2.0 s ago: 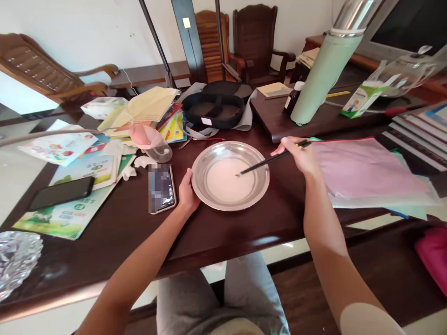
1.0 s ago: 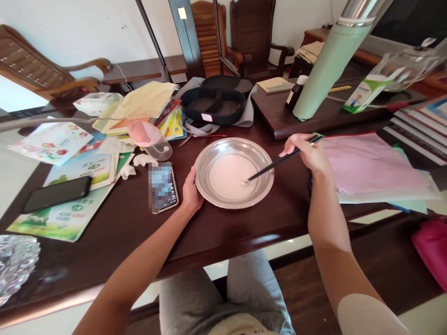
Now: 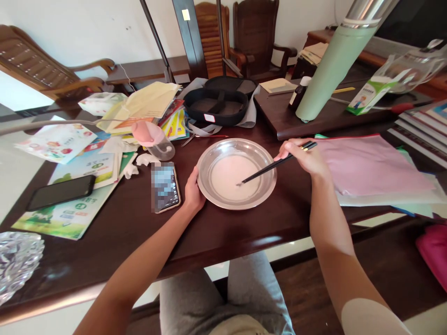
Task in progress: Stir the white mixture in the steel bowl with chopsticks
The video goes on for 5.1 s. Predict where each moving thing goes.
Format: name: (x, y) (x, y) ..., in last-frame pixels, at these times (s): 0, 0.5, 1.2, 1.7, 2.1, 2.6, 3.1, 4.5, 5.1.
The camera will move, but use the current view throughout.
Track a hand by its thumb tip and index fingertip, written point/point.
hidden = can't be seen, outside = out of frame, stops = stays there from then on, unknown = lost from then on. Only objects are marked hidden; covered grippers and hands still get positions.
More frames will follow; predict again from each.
pair of black chopsticks: (278, 164) (276, 166) (268, 159) (269, 158) (263, 165) (263, 166) (263, 165) (276, 171) (264, 176)
right hand: (282, 144)/(281, 159) (280, 145)/(280, 160) (274, 147)/(272, 157) (274, 146)/(272, 156) (270, 154)/(269, 162) (269, 154)/(268, 163) (270, 152)/(268, 162) (281, 149)/(282, 157) (270, 175)/(279, 165)

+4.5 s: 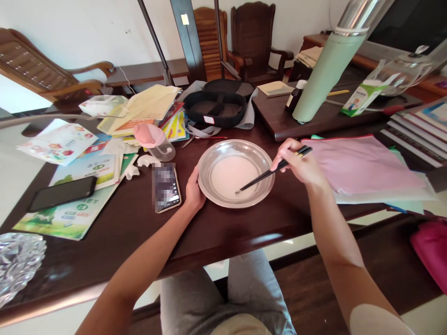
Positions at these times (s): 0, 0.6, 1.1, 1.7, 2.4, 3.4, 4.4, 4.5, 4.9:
pair of black chopsticks: (274, 170) (262, 175) (270, 168) (262, 165) (280, 166) (260, 172) (269, 175) (259, 173) (274, 175)
right hand: (278, 149)/(279, 157) (268, 174)/(276, 165) (282, 147)/(283, 151) (280, 150)/(276, 160) (303, 145)/(290, 163) (273, 159)/(270, 170) (285, 155)/(277, 172) (273, 162)/(267, 173) (292, 154)/(284, 172)

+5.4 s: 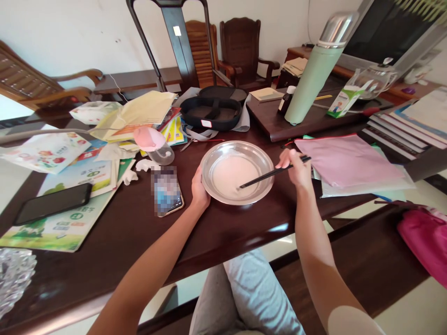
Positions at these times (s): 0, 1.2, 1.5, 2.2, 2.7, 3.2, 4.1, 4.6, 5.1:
pair of black chopsticks: (275, 172) (271, 163) (263, 172) (275, 162) (276, 163) (279, 164) (277, 162) (280, 164) (282, 164)
right hand: (291, 150)/(283, 169) (285, 150)/(279, 163) (277, 158)/(273, 171) (290, 148)/(282, 163) (292, 148)/(283, 163) (296, 147)/(286, 164) (292, 148)/(283, 163) (295, 147)/(285, 163) (301, 145)/(289, 163)

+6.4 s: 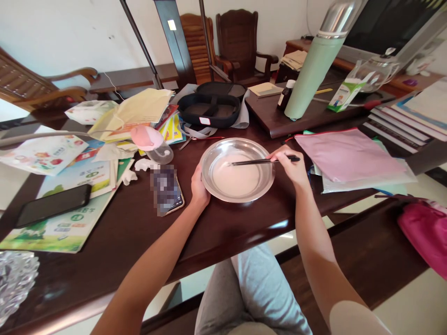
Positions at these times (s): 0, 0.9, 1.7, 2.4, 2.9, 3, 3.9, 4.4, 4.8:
pair of black chopsticks: (264, 162) (266, 167) (280, 166) (265, 174) (267, 174) (258, 169) (265, 173) (265, 174) (277, 176)
right hand: (276, 152)/(272, 162) (284, 151)/(276, 164) (307, 144)/(292, 163) (284, 156)/(275, 173) (288, 154)/(277, 172) (275, 157)/(268, 170) (284, 156)/(274, 173) (284, 157)/(274, 172) (303, 154)/(289, 175)

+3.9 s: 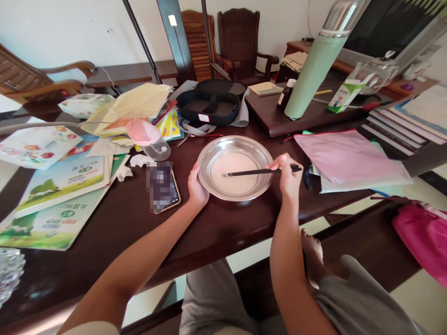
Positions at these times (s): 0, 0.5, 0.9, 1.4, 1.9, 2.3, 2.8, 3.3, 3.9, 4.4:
pair of black chopsticks: (263, 171) (263, 172) (275, 174) (276, 173) (278, 174) (281, 169) (281, 170) (283, 170) (276, 174) (277, 175)
right hand: (283, 154)/(273, 171) (283, 155)/(273, 171) (302, 153)/(287, 174) (300, 149)/(287, 171) (302, 150)/(289, 171) (308, 150)/(290, 170) (309, 151)/(291, 170) (311, 151)/(292, 170) (304, 153)/(288, 173) (304, 152)/(289, 173)

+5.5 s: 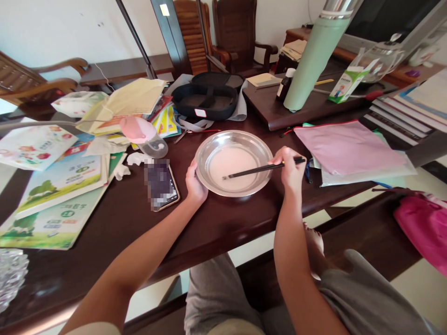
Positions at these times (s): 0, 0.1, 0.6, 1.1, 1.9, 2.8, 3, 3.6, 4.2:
pair of black chopsticks: (265, 168) (260, 162) (260, 164) (261, 162) (272, 169) (278, 169) (264, 161) (274, 159) (276, 167)
right hand: (286, 147)/(276, 166) (278, 148)/(270, 161) (277, 149)/(271, 163) (280, 148)/(272, 162) (295, 146)/(283, 166) (303, 145)/(288, 166) (282, 147)/(274, 162) (297, 144)/(283, 161) (301, 144)/(286, 166)

